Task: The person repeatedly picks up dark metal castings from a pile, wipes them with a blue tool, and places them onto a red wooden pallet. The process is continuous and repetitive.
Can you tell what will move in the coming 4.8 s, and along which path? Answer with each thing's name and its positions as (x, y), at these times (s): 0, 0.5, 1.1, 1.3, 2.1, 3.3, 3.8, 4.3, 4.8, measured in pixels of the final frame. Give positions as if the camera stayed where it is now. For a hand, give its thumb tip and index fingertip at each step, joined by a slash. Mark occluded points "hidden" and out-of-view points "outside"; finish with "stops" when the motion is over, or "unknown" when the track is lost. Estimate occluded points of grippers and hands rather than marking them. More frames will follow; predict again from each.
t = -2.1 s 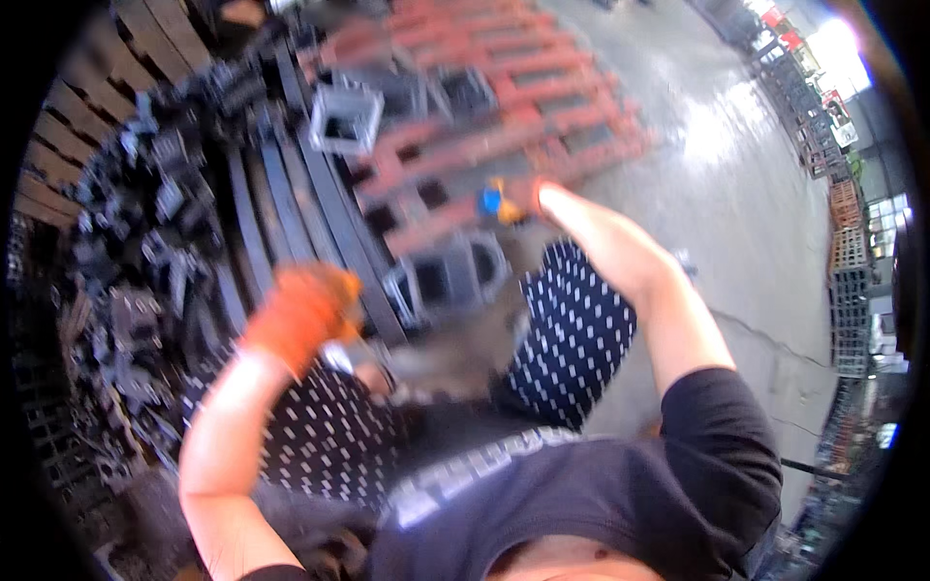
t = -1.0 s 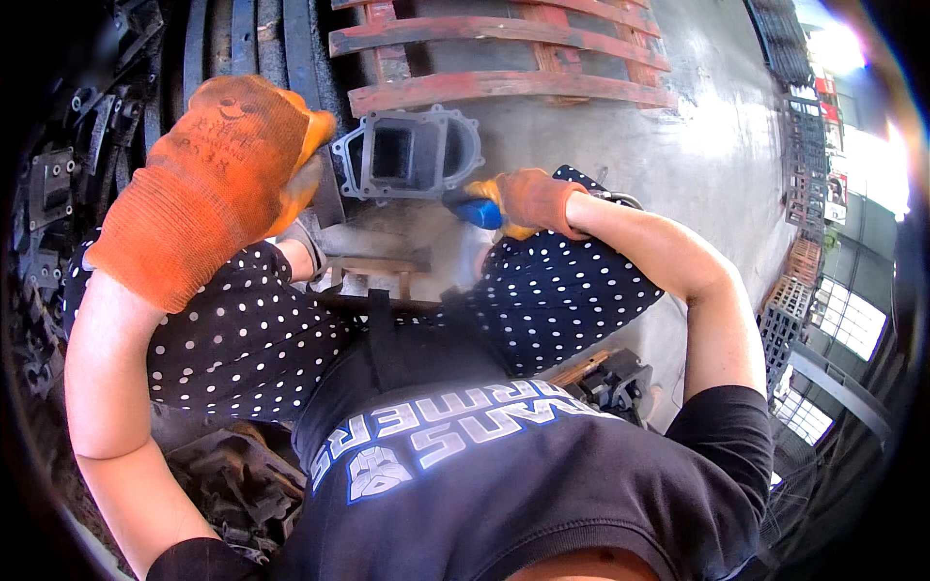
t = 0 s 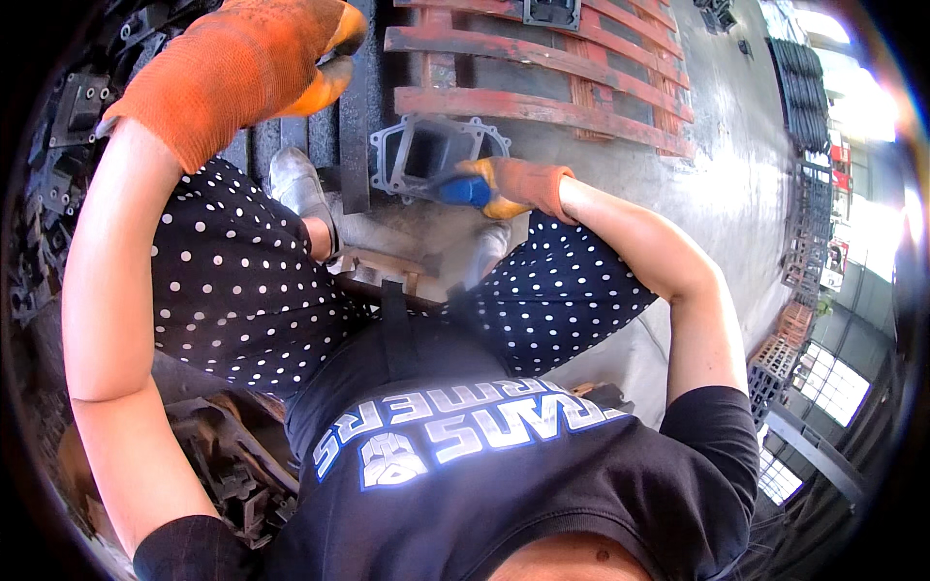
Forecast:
blue power tool: (462, 190) (457, 189) (435, 192) (436, 189) (461, 109) (502, 125) (543, 103) stops
dark square flanged casting: (436, 154) (436, 154) (436, 154) (436, 154) (436, 154) (436, 154) (436, 154) (428, 158) (431, 126)
left hand: (336, 56)/(354, 23) (374, 52)/(392, 23) (354, 75)/(361, 45) (369, 62)/(380, 33) (326, 72)/(342, 38) (354, 65)/(364, 49) (426, 198)/(414, 159) (463, 186)/(425, 153) (404, 119)/(422, 116)
right hand: (489, 209)/(442, 183) (477, 206)/(439, 180) (459, 206)/(443, 185) (464, 197)/(438, 183) (487, 127)/(478, 113) (543, 160)/(542, 150) (543, 122)/(548, 116) (546, 123)/(551, 126) (541, 120)/(549, 114)

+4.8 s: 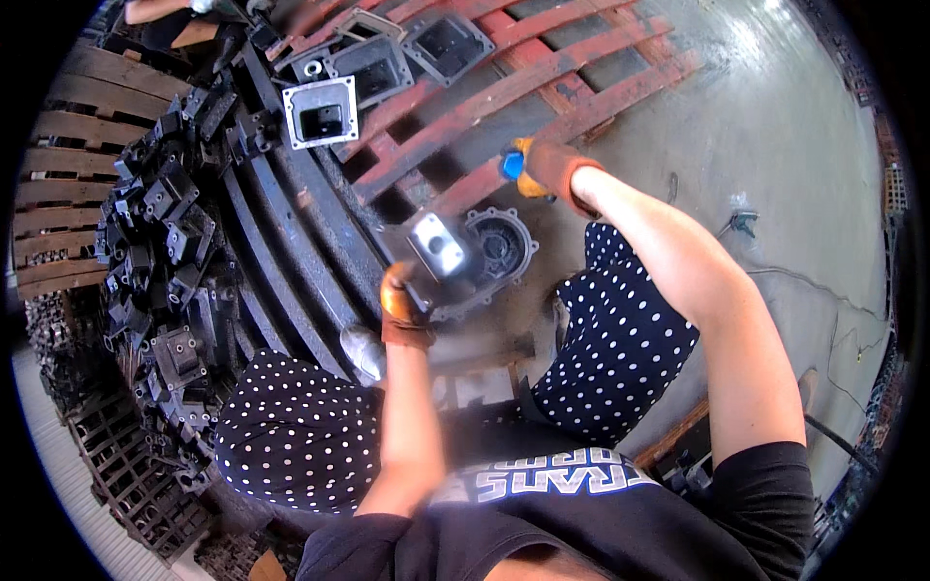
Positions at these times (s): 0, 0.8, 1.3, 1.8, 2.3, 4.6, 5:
blue power tool: (513, 164) (524, 178) (525, 182) (545, 159) (555, 147) (527, 153) (534, 155)
dark square flanged casting: (433, 254) (369, 20) (418, 3) stops
dark square flanged casting: hidden hidden hidden (174, 359) (174, 359) (301, 272) (437, 259)
left hand: (407, 266)/(423, 248) (389, 9)/outside (387, 96)/(382, 83) (334, 363)/(342, 349) (243, 337)/(231, 335) (313, 312)/(307, 297) (427, 267)/(439, 243)
right hand: (517, 179)/(523, 162) (535, 192)/(524, 171) (537, 201)/(531, 175) (556, 166)/(541, 151) (554, 144)/(543, 144) (532, 172)/(522, 152) (549, 175)/(533, 156)

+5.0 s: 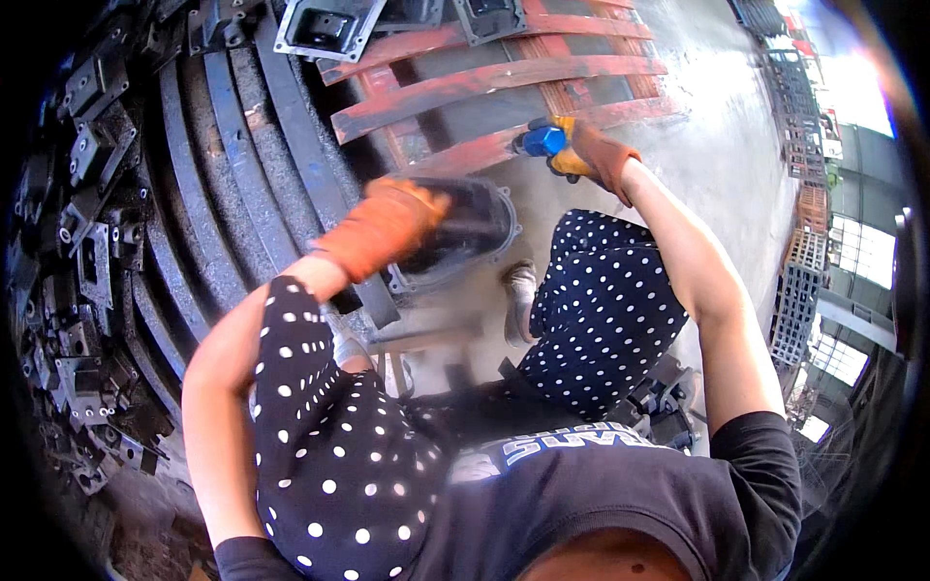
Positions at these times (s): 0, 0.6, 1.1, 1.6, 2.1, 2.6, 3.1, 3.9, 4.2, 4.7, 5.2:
blue power tool: (543, 141) (533, 149) (473, 178) (480, 169) (473, 176) (471, 183) (524, 222) (520, 260) (504, 284) (499, 299) (499, 288)
dark square flanged casting: (443, 221) (444, 247) stops
left hand: (417, 226)/(436, 202) (329, 232)/(347, 205) (88, 438)/(51, 398) (286, 403)/(273, 360) (255, 361)/(229, 322) (271, 328)/(245, 293) (293, 270)/(282, 232) (295, 267)/(289, 233) (302, 278)/(298, 242) (332, 318)/(332, 279) (299, 293)/(284, 255)
right hand: (554, 163)/(540, 141) (547, 164)/(534, 139) (499, 191)/(500, 179) (537, 180)/(519, 156) (521, 191)/(503, 166) (515, 197)/(497, 174) (546, 235)/(527, 213) (545, 270)/(528, 244) (533, 292)/(494, 264) (532, 299)/(486, 280) (521, 293)/(484, 275)

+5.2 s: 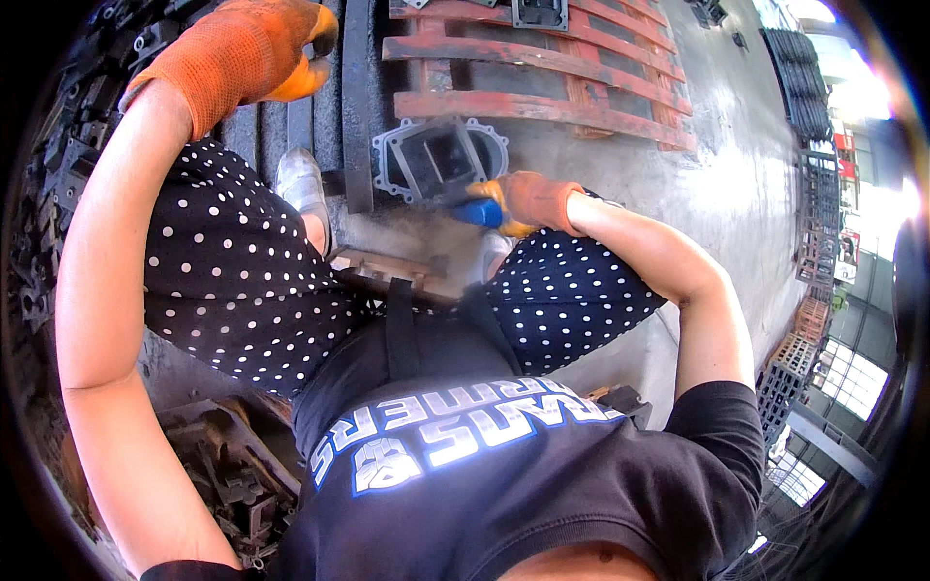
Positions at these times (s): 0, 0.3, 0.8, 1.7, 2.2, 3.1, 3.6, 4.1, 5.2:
blue power tool: (478, 212) (466, 219) (463, 186) (425, 129) (488, 96) (532, 92) (525, 99) (520, 94) (532, 101)
dark square flanged casting: (439, 158) (439, 158) (439, 158) (439, 158) (439, 158) (439, 158) (435, 161) (447, 170) (414, 15)
left hand: (314, 57)/(321, 31) (320, 57)/(334, 28) (315, 38)/(328, 10) (295, 33)/(305, 6) (281, 46)/(289, 18) (289, 131)/(313, 100) (410, 178)/(431, 169) (433, 183)/(444, 182) (398, 6)/(396, 2)
right hand: (498, 223)/(467, 196) (491, 229)/(457, 202) (485, 206)/(439, 175) (482, 147)/(465, 134) (497, 124)/(485, 98) (542, 115)/(547, 104) (522, 109)/(530, 103) (518, 105)/(527, 106) (532, 110)/(539, 104)

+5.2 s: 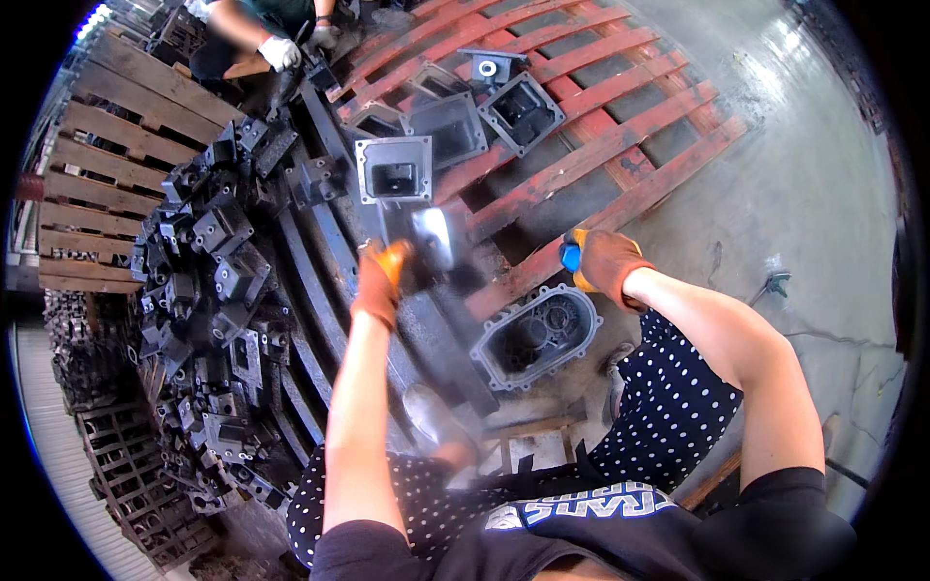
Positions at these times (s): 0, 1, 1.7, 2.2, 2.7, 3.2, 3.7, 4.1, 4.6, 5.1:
blue power tool: (573, 256) (588, 243) (616, 229) (624, 232) (608, 232) stops
dark square flanged casting: (424, 243) (372, 121) stops
dark square flanged casting: (244, 359) (244, 359) (242, 360) (248, 355) (291, 394) (337, 399) (337, 403) (340, 408) stops
left hand: (405, 243)/(402, 232) (376, 392)/(383, 376) (271, 373)/(250, 363) (266, 362)/(257, 357) (291, 396)/(289, 391) (350, 419)/(350, 419) (320, 406)/(317, 414) (348, 375)/(319, 380) (338, 360)/(325, 357) (345, 376)/(339, 363)
right hand: (576, 269)/(580, 251) (602, 250)/(593, 235) (625, 245)/(608, 220) (624, 241)/(612, 227) (619, 251)/(596, 226) (611, 244)/(590, 223) (612, 248)/(589, 226) (606, 248)/(587, 228) stops

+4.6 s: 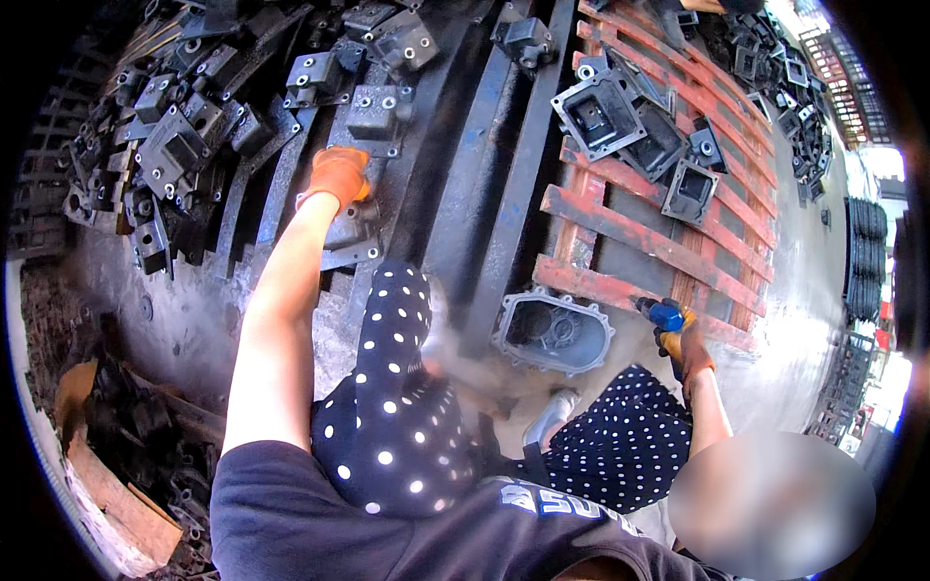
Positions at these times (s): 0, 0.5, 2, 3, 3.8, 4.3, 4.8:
blue power tool: (664, 315) (665, 318) (650, 304) (631, 311) (619, 341) (605, 383) (606, 381)
dark square flanged casting: (346, 232) (346, 232) (545, 312) (587, 385) stops
left hand: (372, 181)/(360, 166) (360, 201)/(362, 183) (545, 345)/(555, 331) (487, 364)/(533, 306) (584, 290)/(626, 279) (583, 346)/(588, 297) (599, 336)/(601, 285)
right hand: (662, 326)/(662, 303) (666, 323)/(664, 303) (646, 326)/(653, 302) (646, 330)/(651, 309) (639, 362)/(634, 339) (604, 399)/(601, 377) (611, 401)/(603, 374)

